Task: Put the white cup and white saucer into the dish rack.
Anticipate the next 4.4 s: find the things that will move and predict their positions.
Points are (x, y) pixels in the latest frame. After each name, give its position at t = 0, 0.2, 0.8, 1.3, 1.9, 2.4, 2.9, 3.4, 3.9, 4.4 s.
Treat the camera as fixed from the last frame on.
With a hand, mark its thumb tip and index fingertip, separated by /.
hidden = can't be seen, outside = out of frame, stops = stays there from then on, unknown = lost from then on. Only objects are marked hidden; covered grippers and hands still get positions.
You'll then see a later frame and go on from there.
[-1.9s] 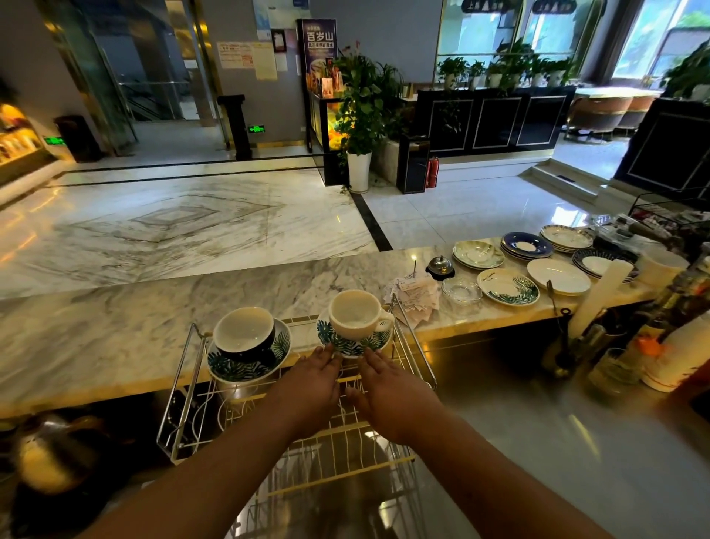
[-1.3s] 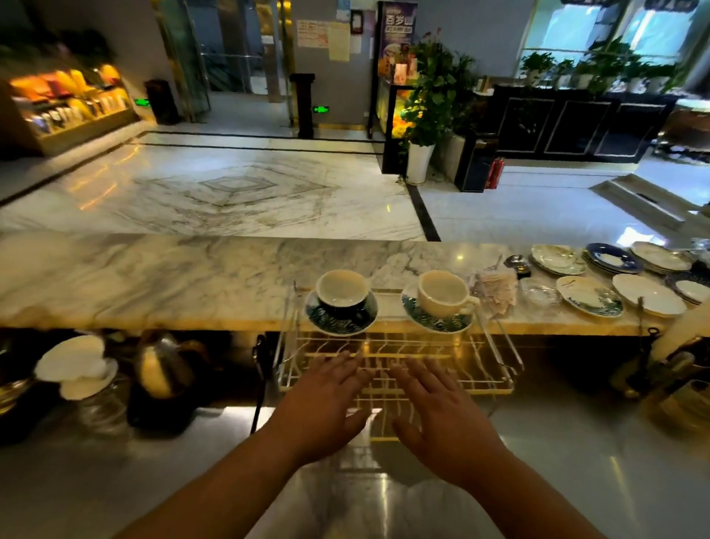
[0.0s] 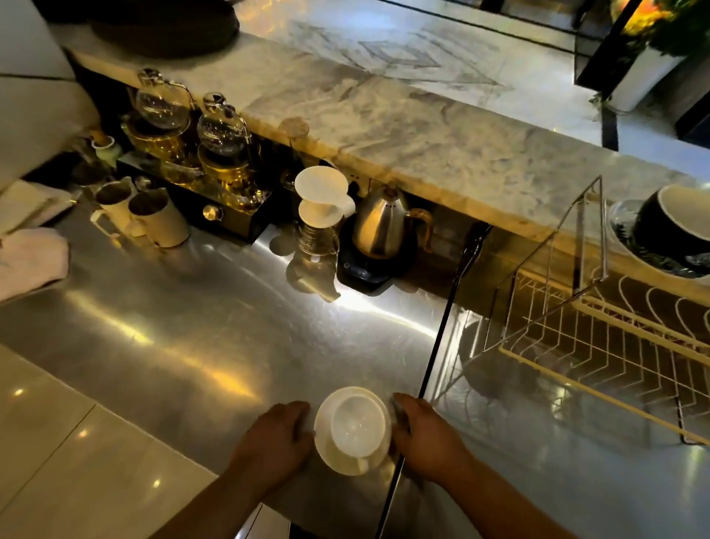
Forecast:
white cup with plain white saucer: (355, 428) (356, 427) (378, 408) (482, 345) (683, 340) outside outside outside outside outside
left hand: (315, 429)/(308, 401) (322, 434)/(319, 408) (338, 413)/(344, 389) (438, 341)/(444, 316) (623, 326)/(632, 309) outside outside outside outside outside
right hand: (393, 427)/(391, 398) (385, 428)/(381, 402) (412, 408)/(402, 394) (526, 356)/(521, 330) outside outside outside outside outside outside

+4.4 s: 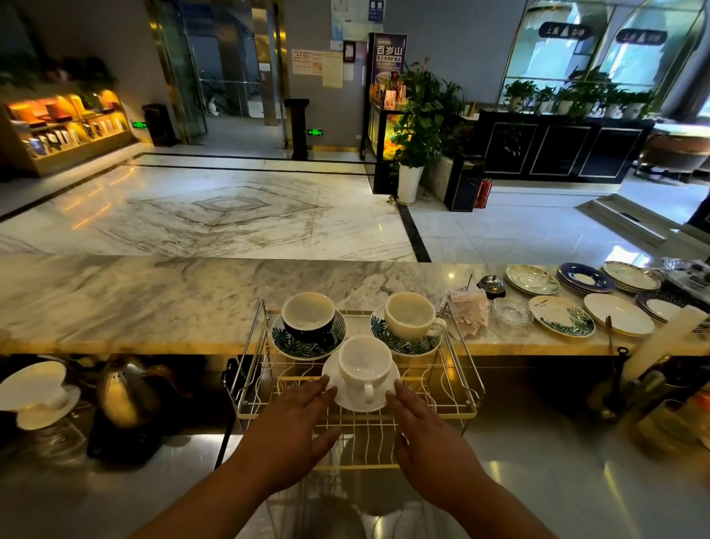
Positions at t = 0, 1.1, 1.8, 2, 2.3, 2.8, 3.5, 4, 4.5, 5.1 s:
left hand: (339, 426)/(334, 381) (332, 335)/(314, 361) (309, 335)/(296, 349) (305, 335)/(293, 348) (314, 334)/(296, 351) (334, 324)/(307, 293) (335, 330)/(317, 306) (342, 364)/(343, 343) (337, 389)/(333, 362) (333, 384)/(331, 365)
right hand: (394, 432)/(387, 385) (434, 334)/(436, 317) (417, 337)/(425, 345) (410, 335)/(417, 346) (410, 335)/(418, 347) (391, 323)/(413, 282) (398, 323)/(409, 293) (377, 377)/(381, 340) (379, 400)/(391, 357) (393, 395)/(395, 359)

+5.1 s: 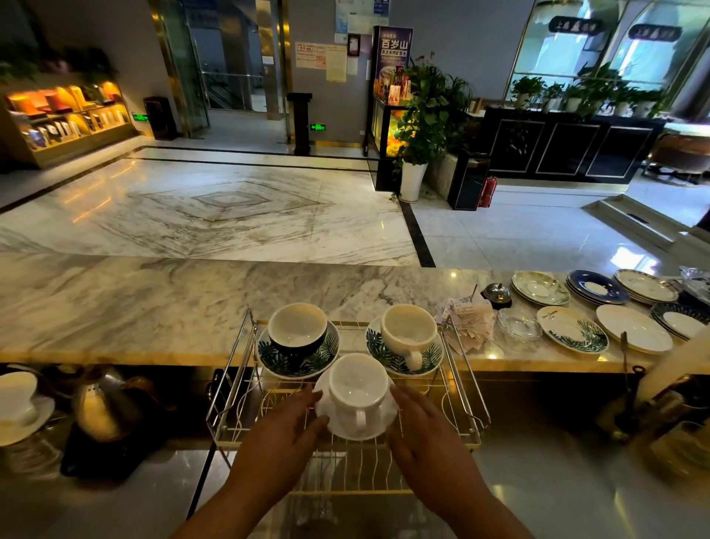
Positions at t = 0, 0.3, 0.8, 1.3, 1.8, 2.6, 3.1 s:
left hand: (321, 410)/(320, 388) (300, 403)/(298, 398) (271, 411)/(279, 398) (287, 394)/(279, 396) (290, 389)/(280, 394) (323, 423)/(319, 391) (328, 448)/(317, 386)
right hand: (389, 425)/(391, 383) (416, 397)/(412, 382) (419, 381)/(419, 381) (417, 377)/(418, 382) (414, 374)/(417, 380) (387, 429)/(390, 389) (381, 441)/(391, 388)

